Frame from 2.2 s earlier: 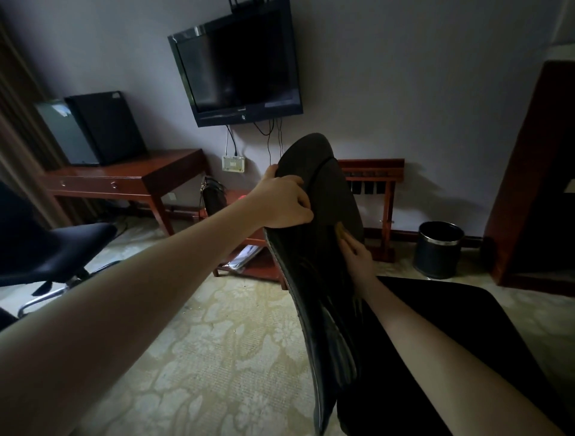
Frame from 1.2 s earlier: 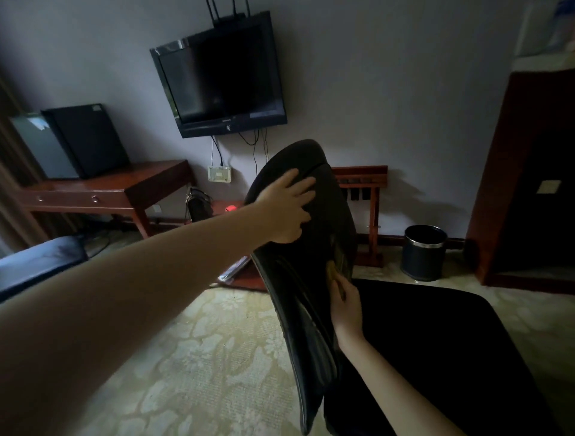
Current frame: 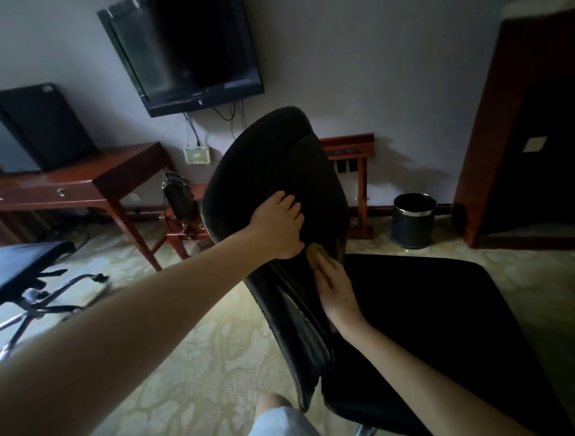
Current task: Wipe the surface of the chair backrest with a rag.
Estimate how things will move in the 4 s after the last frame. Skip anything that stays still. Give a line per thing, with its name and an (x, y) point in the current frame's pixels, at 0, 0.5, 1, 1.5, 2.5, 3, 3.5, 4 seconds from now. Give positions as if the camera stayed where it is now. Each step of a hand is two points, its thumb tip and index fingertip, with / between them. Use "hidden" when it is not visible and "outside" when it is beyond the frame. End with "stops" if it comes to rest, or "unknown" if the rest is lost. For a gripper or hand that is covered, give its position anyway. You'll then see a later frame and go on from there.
yellow-brown rag: (314, 256) (322, 275) (326, 226) (352, 272) (325, 308) (335, 247) (328, 295) (326, 336)
black office chair: (337, 283) (340, 299) (334, 278) (334, 278) (332, 282) (336, 279) (338, 282) (342, 281)
left hand: (310, 239)/(308, 205) (315, 250)/(309, 234) (326, 248)/(328, 218) (366, 270)/(361, 249) (336, 316)/(336, 319) (348, 250)/(347, 247) (343, 293)/(337, 293) (337, 334)/(335, 341)
right hand: (316, 270)/(313, 251) (314, 274)/(313, 249) (319, 238)/(317, 229) (383, 246)/(353, 240) (316, 344)/(333, 311) (319, 344)/(336, 310) (310, 348)/(343, 317) (314, 350)/(337, 330)

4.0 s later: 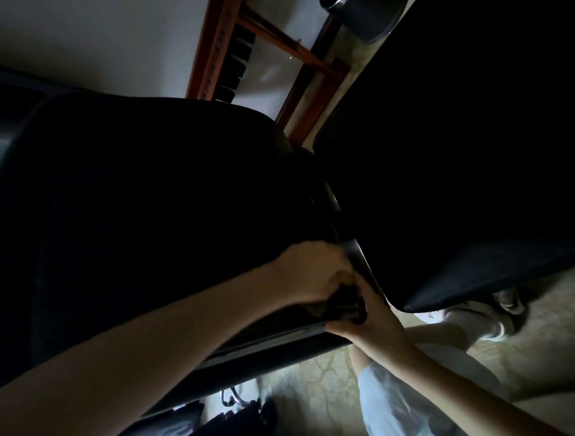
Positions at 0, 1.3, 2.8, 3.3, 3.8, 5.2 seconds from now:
yellow-brown rag: (332, 288) (347, 289) (248, 236) (52, 261) (152, 308) (170, 362)
black office chair: (301, 207) (309, 199) (268, 255) (228, 285) (196, 343) outside
left hand: (340, 275)/(351, 276) (351, 267)/(351, 266) (238, 239)/(250, 224) (45, 261)/(42, 228) (162, 319)/(117, 263) (45, 408)/(46, 384)
right hand: (319, 334)/(338, 269) (322, 336)/(363, 254) (268, 304)/(264, 265) (210, 332)/(200, 277) (136, 325)/(122, 316) (154, 369)/(142, 344)

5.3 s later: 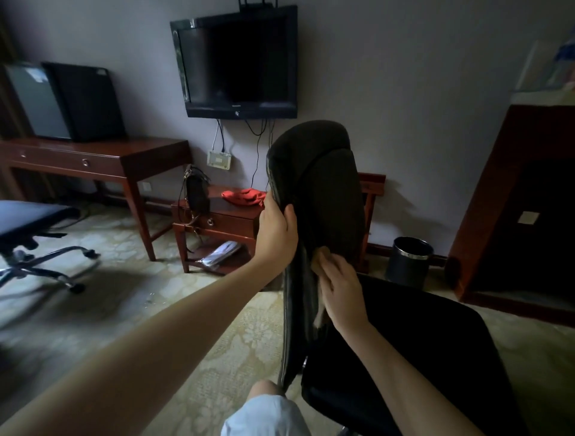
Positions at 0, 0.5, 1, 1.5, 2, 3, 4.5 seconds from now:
yellow-brown rag: (319, 270) (310, 244) (322, 285) (308, 290) (315, 291) (316, 312) (310, 303)
black office chair: (355, 297) (353, 295) (346, 288) (344, 287) (351, 287) (346, 291) (353, 290)
left hand: (288, 204)/(284, 193) (287, 205)/(281, 192) (287, 206)/(283, 191) (287, 206)/(282, 192) (288, 207)/(285, 195) (291, 215)/(280, 192) (314, 302)/(304, 280)
right hand: (320, 273)/(318, 259) (311, 225)/(308, 202) (327, 286)/(319, 264) (319, 274)/(303, 256) (323, 277)/(310, 257) (326, 299)/(311, 279) (328, 280)/(336, 256)

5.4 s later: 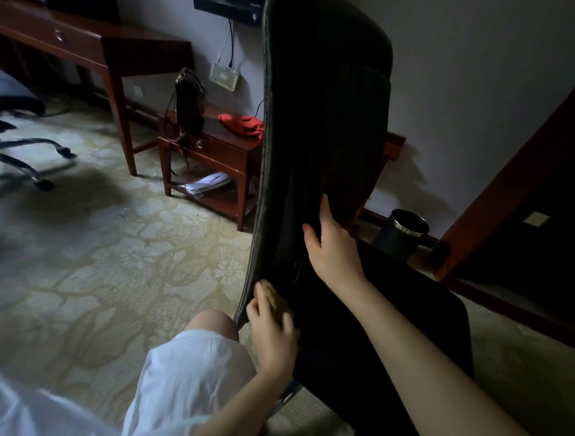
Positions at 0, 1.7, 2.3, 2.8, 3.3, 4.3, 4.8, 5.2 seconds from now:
yellow-brown rag: (273, 300) (295, 282) (295, 272) (286, 277) (270, 307) (269, 120) (267, 165) (274, 53)
black office chair: (340, 252) (335, 252) (334, 249) (330, 249) (331, 249) (334, 251) (336, 249) (334, 240)
left hand: (283, 313)/(257, 280) (315, 277)/(305, 256) (312, 288)/(276, 250) (296, 290)/(275, 258) (285, 305)/(280, 301) (265, 142)/(284, 114) (264, 165)/(281, 149) (269, 76)/(287, 36)
right hand: (304, 221)/(321, 188) (306, 224)/(322, 192) (305, 225)/(321, 194) (306, 226)/(323, 195) (307, 226)/(324, 194) (291, 181)/(316, 136) (290, 180)/(318, 132) (285, 149)/(319, 96)

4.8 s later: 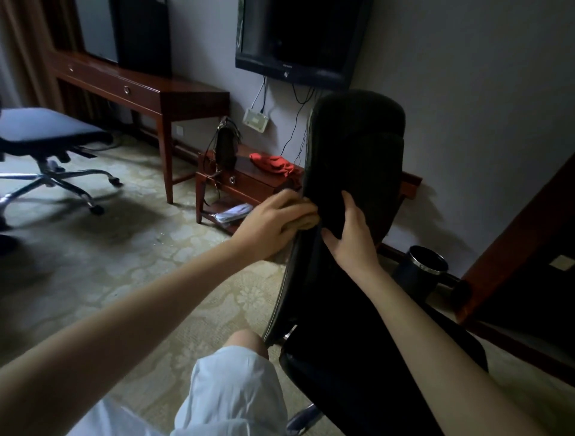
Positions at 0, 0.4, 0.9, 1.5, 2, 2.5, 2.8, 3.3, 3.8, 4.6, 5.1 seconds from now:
yellow-brown rag: (304, 216) (314, 143) (311, 162) (316, 133) (304, 195) (298, 252) (286, 261) (298, 253) (296, 287) (296, 335) (305, 291)
black office chair: (355, 283) (354, 276) (355, 271) (356, 270) (355, 270) (352, 270) (351, 266) (354, 259) (353, 263) (350, 270) (353, 268)
left hand: (302, 216)/(314, 204) (310, 157)/(324, 132) (302, 171)/(312, 154) (314, 139)/(323, 121) (304, 199)/(314, 188) (293, 252)/(309, 245) (288, 262)/(296, 247) (305, 252)/(288, 226) (292, 283)/(279, 257) (281, 320)/(289, 306) (295, 280)/(282, 258)
right hand: (319, 226)/(342, 190) (317, 203)/(344, 164) (322, 187)/(330, 154) (320, 189)/(326, 155) (325, 191)/(330, 153) (325, 190)/(330, 152) (329, 204)/(317, 168) (307, 232)/(294, 226) (315, 231)/(295, 224) (313, 238)/(294, 232) (299, 260)/(289, 251)

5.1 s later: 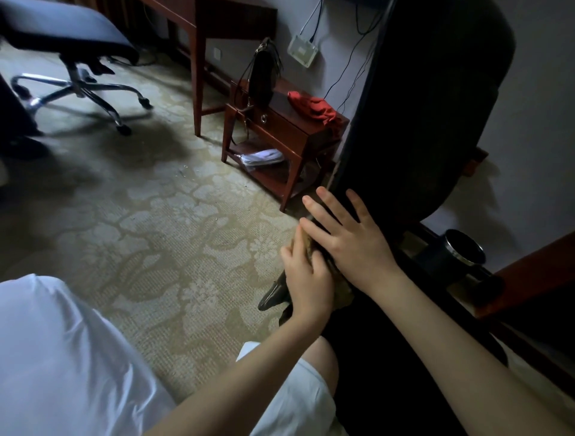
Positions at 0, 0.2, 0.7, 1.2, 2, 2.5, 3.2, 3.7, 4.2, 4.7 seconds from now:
yellow-brown rag: (322, 265) (303, 286) (302, 302) (282, 307) (280, 306) (269, 338) (275, 311) (311, 269) (292, 265) (276, 306)
black office chair: (391, 252) (389, 252) (385, 256) (378, 256) (377, 256) (379, 255) (385, 260) (398, 279) (396, 299) (389, 400)
left hand: (312, 250)/(301, 220) (293, 273)/(286, 248) (293, 280)/(292, 261) (278, 303)/(272, 275) (276, 303)/(268, 277) (256, 316)/(266, 316) (277, 287)/(291, 280) (310, 235)/(332, 220) (309, 237)/(331, 219) (326, 292)/(342, 278)
right hand: (323, 227)/(312, 213) (326, 229)/(312, 216) (312, 251)/(304, 238) (306, 264)/(295, 247) (305, 254)/(295, 244) (308, 258)/(294, 247) (320, 269)/(291, 242) (353, 235)/(325, 192) (344, 245)/(323, 191) (398, 331)/(376, 283)

